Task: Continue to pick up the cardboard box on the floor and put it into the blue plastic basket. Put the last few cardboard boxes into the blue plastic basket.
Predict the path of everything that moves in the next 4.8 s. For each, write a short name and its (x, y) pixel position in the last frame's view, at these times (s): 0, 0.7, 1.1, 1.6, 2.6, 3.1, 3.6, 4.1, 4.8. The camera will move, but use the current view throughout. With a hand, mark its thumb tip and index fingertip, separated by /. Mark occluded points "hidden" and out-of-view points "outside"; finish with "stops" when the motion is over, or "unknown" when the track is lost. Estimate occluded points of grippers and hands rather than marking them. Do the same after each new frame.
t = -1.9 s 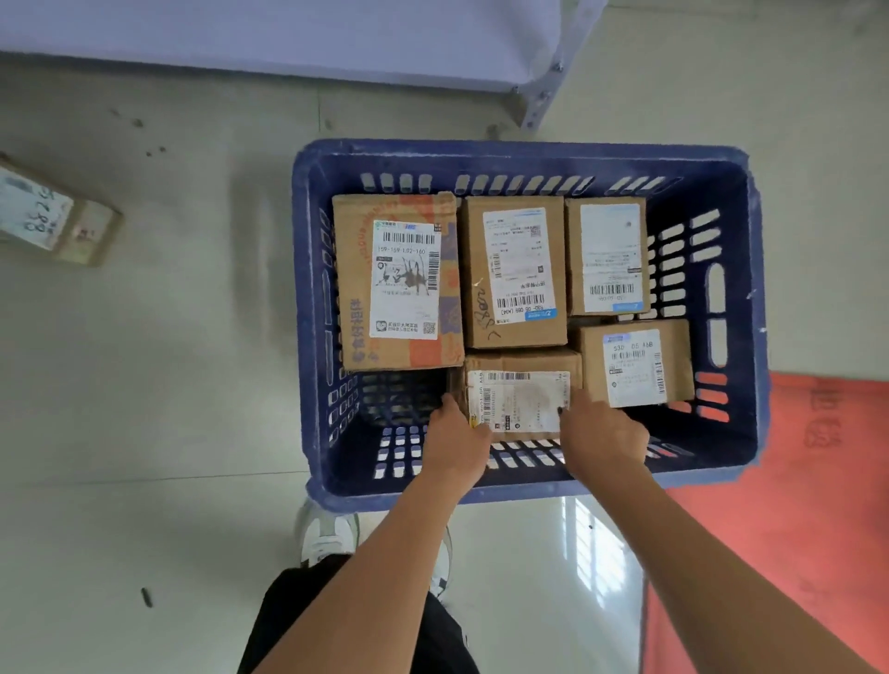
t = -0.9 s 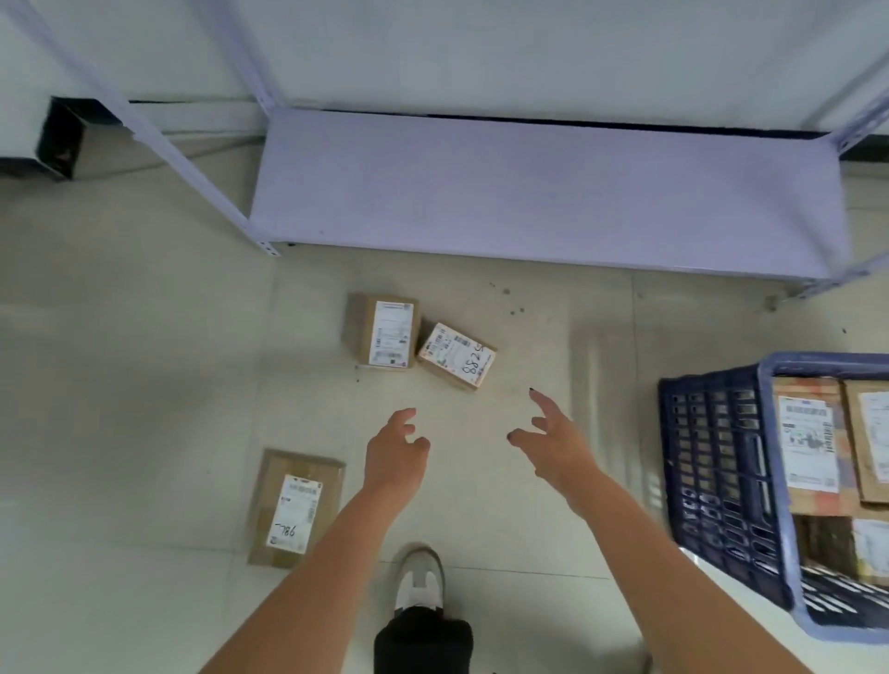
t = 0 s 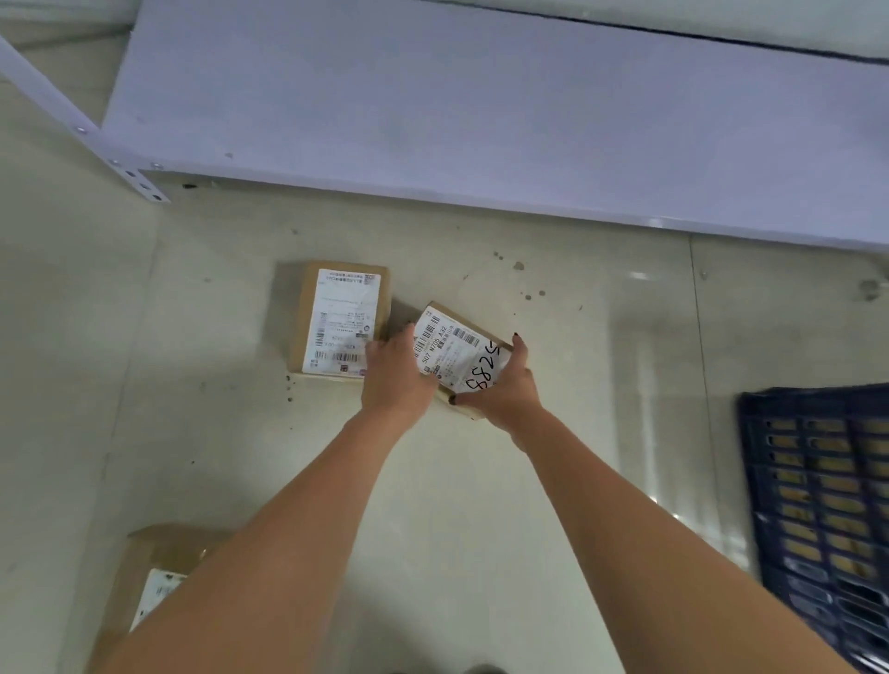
small cardboard box marked 5288: (460, 354) outside outside outside outside outside outside outside outside
left hand: (425, 370)/(423, 336) outside/(876, 496) unknown
right hand: (447, 397)/(513, 336) outside unknown

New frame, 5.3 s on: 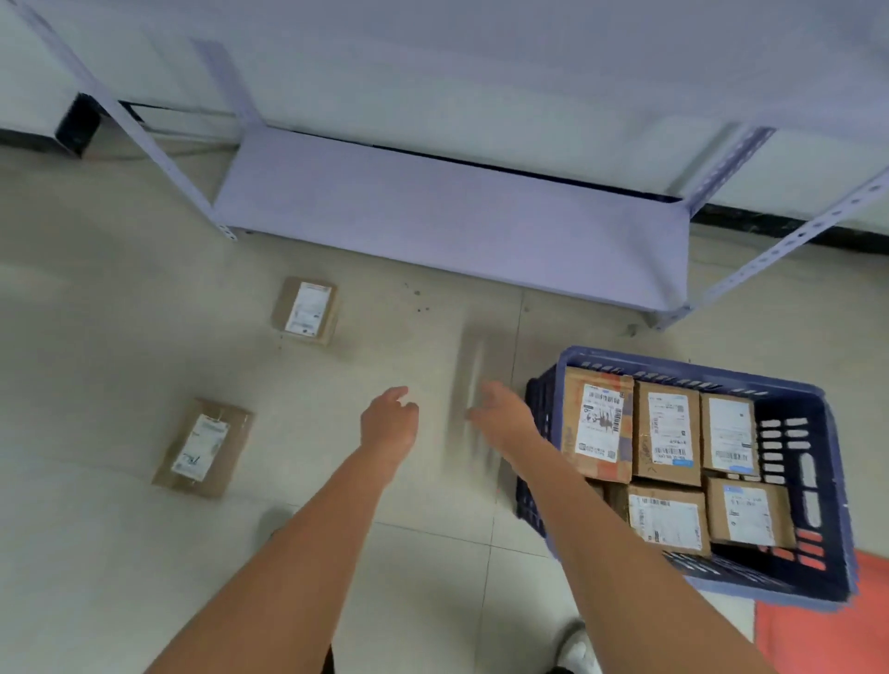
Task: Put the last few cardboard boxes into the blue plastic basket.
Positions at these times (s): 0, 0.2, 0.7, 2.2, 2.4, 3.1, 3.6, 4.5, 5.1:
small cardboard box with large white label: (308, 310) (308, 310) (308, 310) (524, 399) (619, 450) (603, 515) (600, 513) (588, 506) (595, 514)
left hand: (408, 409)/(408, 391) (265, 371)/(277, 353) (237, 341)/(243, 327) (502, 400)/(498, 383) (595, 449)/(588, 433) (579, 511)/(570, 501) (584, 513)/(572, 484) (590, 510)/(572, 481) (581, 493)/(557, 463)
right hand: (466, 412)/(476, 381) (341, 367)/(363, 343) (287, 340)/(309, 327) (565, 415)/(563, 395) (672, 476)/(671, 447) (633, 544)/(639, 517) (630, 536)/(640, 505) (610, 543)/(615, 508) (643, 508)/(651, 459)

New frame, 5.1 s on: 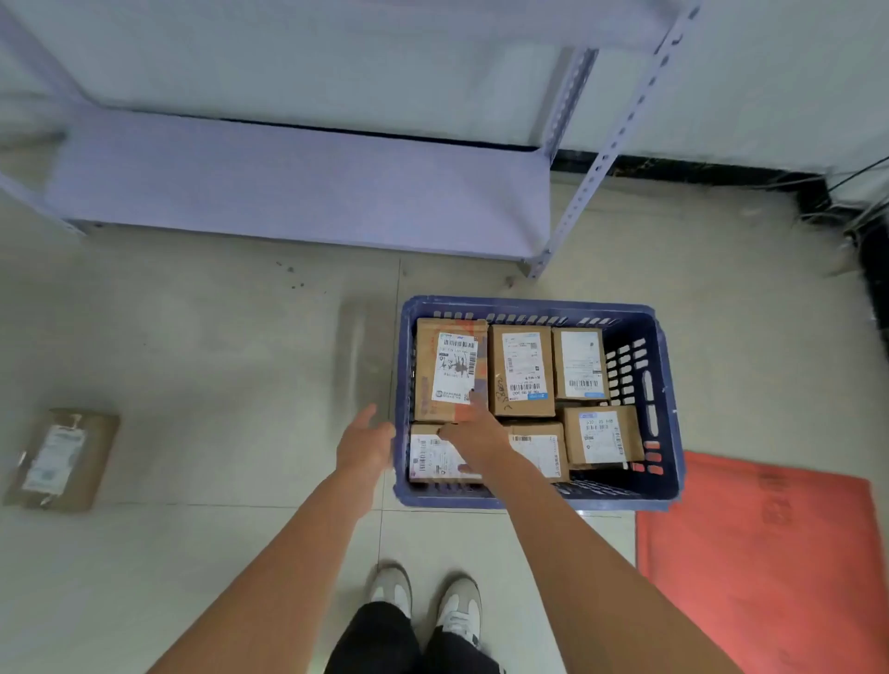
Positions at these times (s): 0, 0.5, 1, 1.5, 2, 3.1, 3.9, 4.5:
flat cardboard box marked 7786: (62, 459) (62, 459) (62, 459) (62, 459) (73, 457) (168, 375) (509, 371) (473, 359)
left hand: (385, 430)/(373, 406) (66, 529)/(76, 461) outside outside (40, 522)/(40, 522) (56, 423)/(48, 368) (432, 411)/(399, 330) (438, 379)/(418, 343)
right hand: (443, 433)/(464, 389) (156, 518)/(247, 441) outside outside (80, 450)/(100, 413) (172, 426)/(246, 382) (578, 442)/(626, 389) (512, 380)/(535, 359)

